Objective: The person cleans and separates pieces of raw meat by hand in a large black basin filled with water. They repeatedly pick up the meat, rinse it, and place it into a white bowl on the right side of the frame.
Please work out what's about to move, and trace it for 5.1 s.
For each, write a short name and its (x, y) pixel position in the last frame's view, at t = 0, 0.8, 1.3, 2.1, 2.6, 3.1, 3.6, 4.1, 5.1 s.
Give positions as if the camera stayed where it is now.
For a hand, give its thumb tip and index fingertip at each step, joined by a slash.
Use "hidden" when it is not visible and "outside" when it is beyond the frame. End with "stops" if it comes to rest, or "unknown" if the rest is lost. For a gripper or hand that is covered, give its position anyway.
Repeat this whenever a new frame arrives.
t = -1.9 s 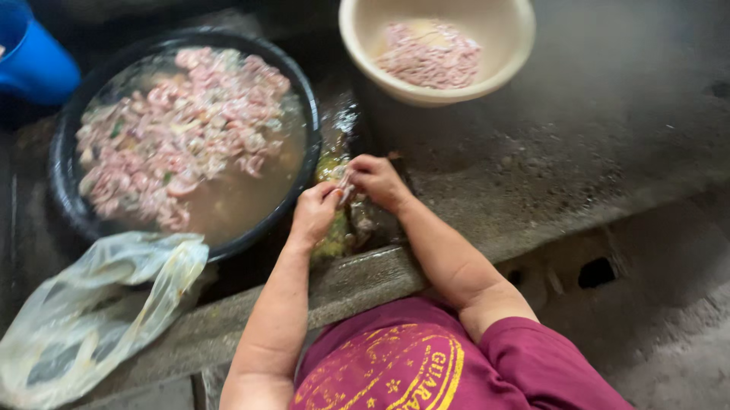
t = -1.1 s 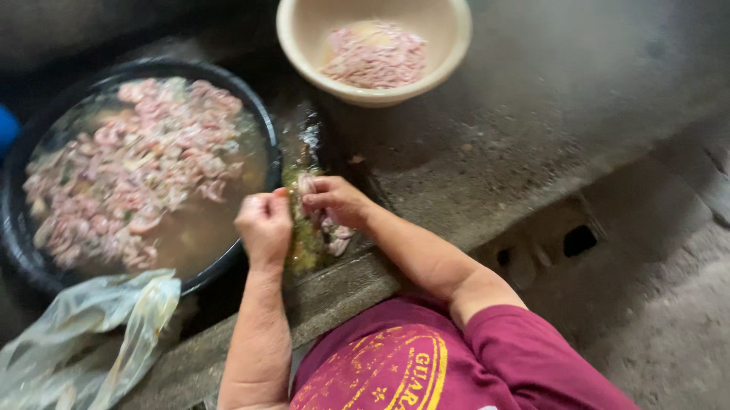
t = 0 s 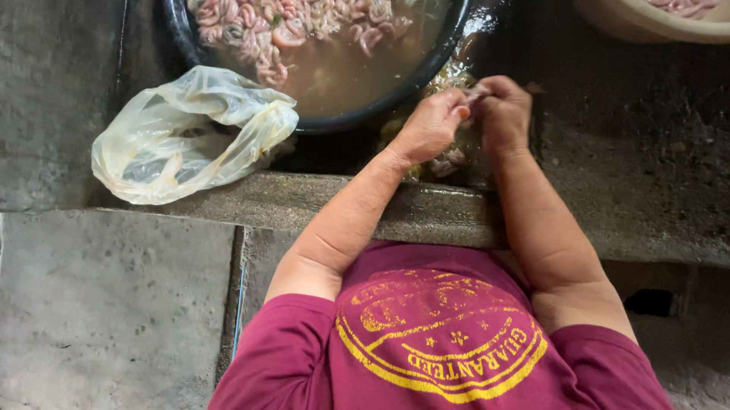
long pink intestine strand: (472, 97) (450, 81) (442, 87) (458, 91) (430, 69) (401, 72) (457, 82) (454, 99) (422, 81)
left hand: (465, 109)/(465, 110) (414, 67)/(412, 65) (412, 53)/(413, 58) (450, 99)/(451, 95) (425, 71)/(431, 67) (403, 59)/(403, 56) (455, 100)/(455, 97) (454, 107)/(458, 101) (387, 48)/(391, 44)
right hand: (477, 103)/(476, 93) (486, 97)/(483, 89) (447, 123)/(446, 117) (461, 101)/(459, 92) (452, 83)/(447, 71) (403, 80)/(399, 70) (466, 101)/(456, 87) (457, 102)/(454, 99) (457, 121)/(455, 122)

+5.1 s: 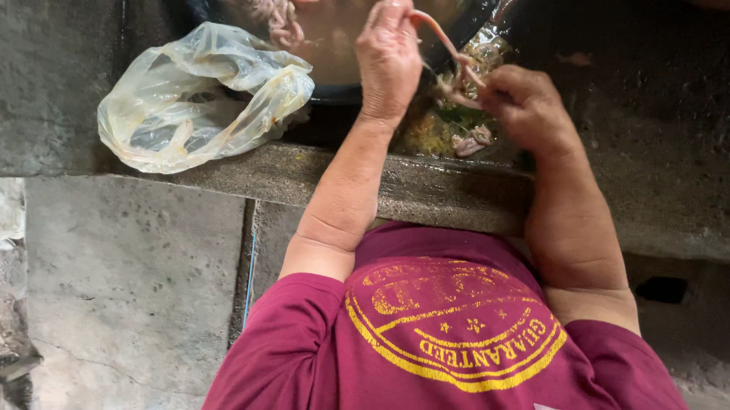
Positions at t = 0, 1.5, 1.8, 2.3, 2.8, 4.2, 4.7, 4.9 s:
long pink intestine strand: (451, 51) (480, 39) (474, 66) (422, 26) (466, 30) (498, 58) outside hidden
left hand: (415, 12)/(420, 7) (478, 60)/(483, 42) (460, 52)/(470, 61) outside (467, 45)/(480, 34) (497, 49)/(497, 66) outside unknown
right hand: (484, 98)/(482, 100) (487, 80)/(475, 75) (484, 84)/(476, 80) (489, 81)/(483, 81) (464, 82)/(461, 55) (500, 66)/(498, 58) (487, 111)/(482, 85) (555, 46)/(557, 37)

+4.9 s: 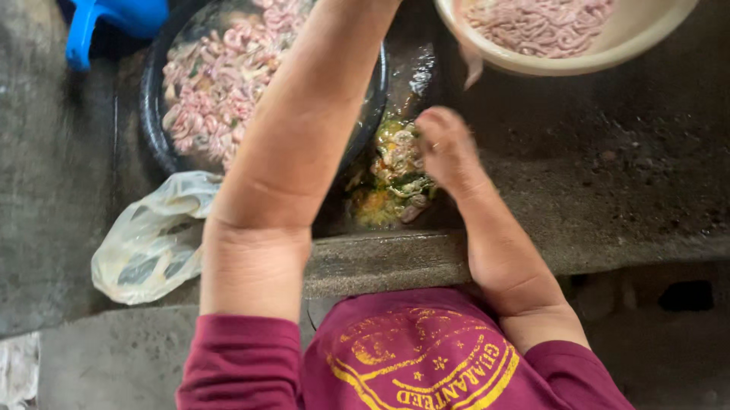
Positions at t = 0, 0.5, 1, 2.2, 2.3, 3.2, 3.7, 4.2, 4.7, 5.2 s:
clump of yellowish offal scraps: (397, 148) (390, 128) (401, 152) (164, 224) (134, 233) (185, 234) (185, 234) (185, 234) hidden hidden
tangled pink intestine strand: hidden hidden hidden hidden hidden hidden (298, 117) (334, 153) (371, 150) (358, 132)
right hand: (420, 120)/(421, 113) (459, 105)/(470, 82) (440, 109)/(438, 85) (410, 170)/(401, 166) (423, 184)/(401, 166) (331, 151)/(352, 153) (333, 147)/(332, 121) (344, 151)/(326, 112) (366, 136)/(367, 137) (381, 149)/(386, 142)

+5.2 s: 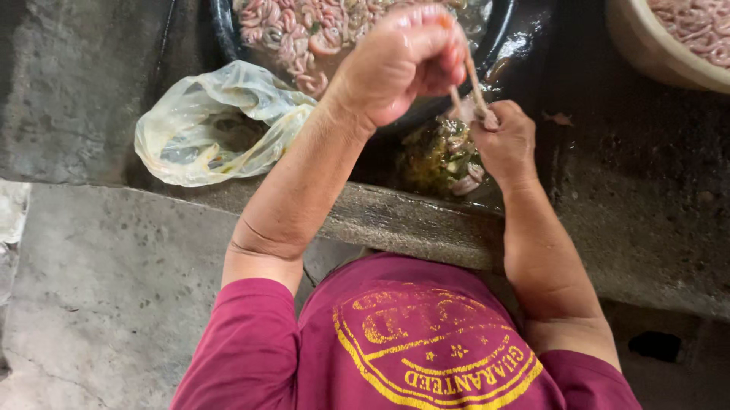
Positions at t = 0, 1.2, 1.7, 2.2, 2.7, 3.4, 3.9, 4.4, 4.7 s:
tangled pink intestine strand: (473, 91) (434, 96) (470, 136) (477, 121) (456, 110) (456, 123) (461, 101) (447, 116) (449, 107)
left hand: (451, 53)/(448, 62) (383, 38)/(390, 38) (463, 119)/(466, 129) (483, 150)/(494, 101) (420, 74)/(418, 47) (418, 83)/(426, 78) (392, 47)/(398, 51) (487, 159)/(492, 108) (421, 78)/(434, 80)
right hand: (473, 119)/(482, 114) (471, 137)/(463, 131) (486, 132)/(483, 130) (498, 133)/(485, 125) (488, 135)/(481, 129) (489, 126)/(483, 127) (529, 103)/(525, 108) (520, 96)/(518, 99) (540, 95)/(545, 96)

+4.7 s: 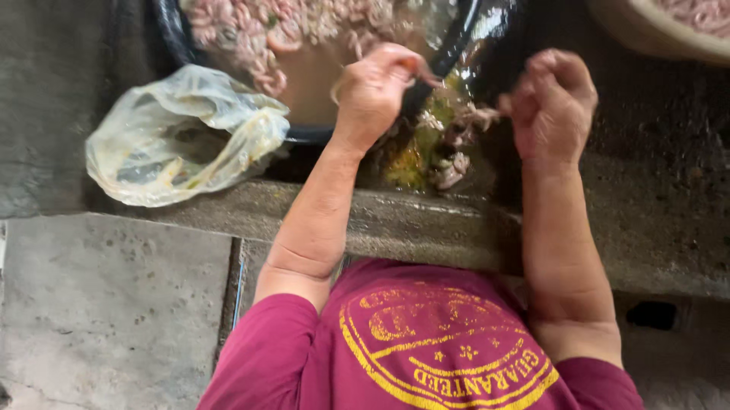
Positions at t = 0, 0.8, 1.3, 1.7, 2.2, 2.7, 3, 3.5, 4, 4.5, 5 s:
tangled pink intestine strand: (439, 89) (458, 97) (456, 127) (456, 110) (462, 120) (462, 126) (462, 115) (453, 102) (459, 118) (472, 116) (463, 117)
left hand: (406, 60)/(420, 62) (456, 80)/(450, 28) (462, 107)/(461, 108) (456, 120)/(465, 76) (460, 114)/(455, 117) (457, 110)/(450, 118) (455, 91)/(459, 98) (441, 71)/(448, 74) (450, 111)/(465, 80) (462, 96)/(461, 106) (452, 101)/(451, 111)
right hand: (539, 67)/(544, 67) (469, 105)/(463, 104) (471, 125)/(461, 110) (460, 130)/(465, 122) (468, 117)/(467, 112) (475, 109)/(472, 109) (489, 104)/(485, 104) (443, 123)/(450, 102) (468, 115)/(459, 105) (482, 101)/(479, 100) (476, 120)/(472, 107)

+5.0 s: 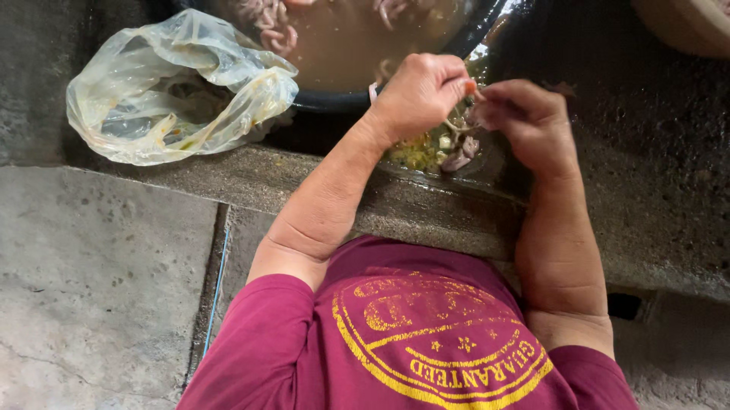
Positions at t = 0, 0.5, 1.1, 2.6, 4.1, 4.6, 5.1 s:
tangled pink intestine strand: (476, 105) (470, 109) (503, 84) (512, 80) (476, 92) (464, 85) (423, 56)
left hand: (467, 86)/(464, 96) (437, 40)/(444, 51) (508, 112)/(508, 87) (502, 96)/(502, 84) (467, 78)/(467, 88) (456, 52)/(465, 64) (387, 32)/(384, 17)
right hand: (488, 109)/(486, 95) (484, 102)/(479, 100) (503, 90)/(519, 77) (509, 79)/(503, 84) (500, 99)/(493, 94) (470, 110)/(466, 102) (436, 58)/(424, 54)

